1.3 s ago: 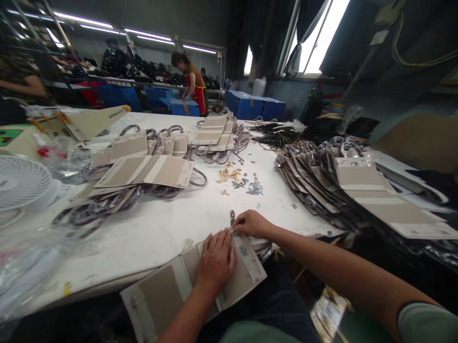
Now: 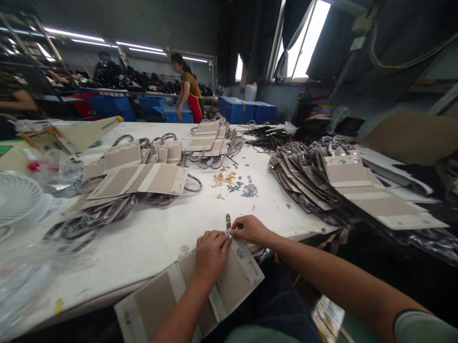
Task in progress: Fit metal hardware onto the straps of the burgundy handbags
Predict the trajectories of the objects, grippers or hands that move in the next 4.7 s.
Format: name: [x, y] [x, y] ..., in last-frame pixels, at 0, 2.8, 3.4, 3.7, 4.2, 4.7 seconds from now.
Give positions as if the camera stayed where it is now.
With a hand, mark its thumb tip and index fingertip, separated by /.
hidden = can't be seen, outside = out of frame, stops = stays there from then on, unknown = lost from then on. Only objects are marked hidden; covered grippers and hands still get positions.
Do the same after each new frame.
burgundy handbag body with beige lining: [191, 293] [203, 301] [201, 297] [204, 296] [204, 292] [203, 285]
hand tool with cloth-wrapped handle: [260, 252] [229, 221] [241, 228] [247, 231] stops
left hand: [228, 240]/[230, 238] [227, 234]/[220, 238] [229, 231]/[222, 238] [230, 234]/[225, 228] [256, 286]/[249, 257] [254, 294]/[249, 255]
right hand: [233, 230]/[234, 230] [227, 208]/[233, 227] [237, 215]/[244, 233] [240, 216]/[244, 233] [240, 216]/[245, 232] [240, 214]/[245, 230]

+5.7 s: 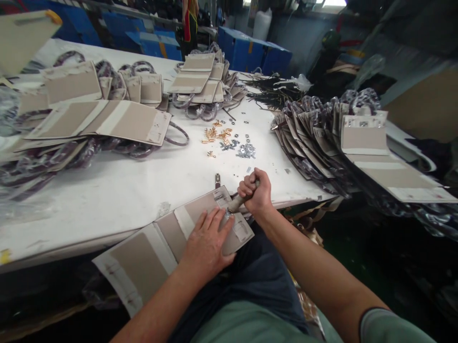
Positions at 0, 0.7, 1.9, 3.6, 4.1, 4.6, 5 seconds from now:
burgundy handbag body with beige lining: [174, 246] [171, 253] [169, 249] [228, 327] [246, 288] [225, 338] [233, 315]
hand tool with cloth-wrapped handle: [240, 198] [225, 207] [228, 202] hidden hidden hidden hidden
left hand: [232, 251]/[235, 219] [232, 255]/[233, 220] [233, 255]/[233, 220] [188, 300]/[149, 210] [173, 260]/[185, 213] [210, 281]/[229, 271] [250, 268]/[247, 266]
right hand: [255, 168]/[255, 183] [213, 185]/[222, 204] [223, 182]/[229, 205] [365, 212]/[317, 249] [307, 198]/[293, 228] [251, 250]/[247, 265] [268, 314]/[268, 317]

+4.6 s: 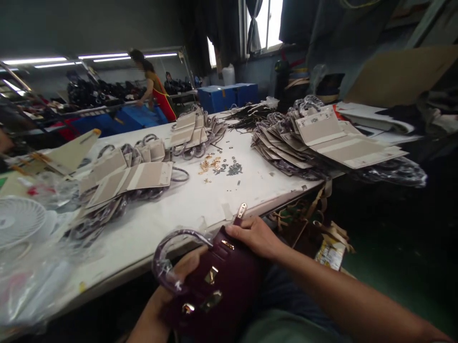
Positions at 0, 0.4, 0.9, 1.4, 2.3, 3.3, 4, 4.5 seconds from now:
burgundy handbag body with beige lining: [218, 286] [230, 283] [249, 279] [255, 284] [248, 284] [248, 271] [238, 258] [229, 226]
left hand: [202, 250]/[220, 250] [237, 248]/[241, 252] [255, 251]/[258, 257] [264, 261]/[267, 264] [253, 259]/[257, 264] [225, 260]/[236, 254] [237, 262]/[233, 243] [216, 218]/[206, 202]
right hand: [225, 229]/[233, 245] [251, 273]/[257, 280] [266, 249]/[273, 257] [265, 252]/[273, 262] [265, 240]/[272, 268] [264, 257]/[266, 260] [245, 249]/[238, 237] [224, 201]/[226, 201]

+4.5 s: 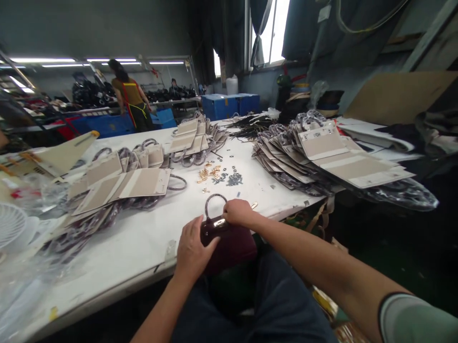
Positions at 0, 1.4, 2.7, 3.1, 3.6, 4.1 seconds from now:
burgundy handbag body with beige lining: [228, 244] [222, 235] [224, 235] [224, 236] [223, 235] [219, 237]
hand tool with cloth-wrapped handle: hidden [206, 204] [210, 209] [210, 211] [216, 191] [237, 243]
left hand: [215, 235]/[204, 216] [212, 229]/[213, 226] [213, 227]/[214, 227] [212, 229]/[214, 228] [211, 228]/[213, 225] [200, 223]/[204, 218]
right hand: [224, 216]/[226, 215] [196, 183]/[200, 190] [192, 189]/[199, 197] [191, 190]/[198, 198] [209, 165]/[211, 176] [223, 241]/[224, 247]

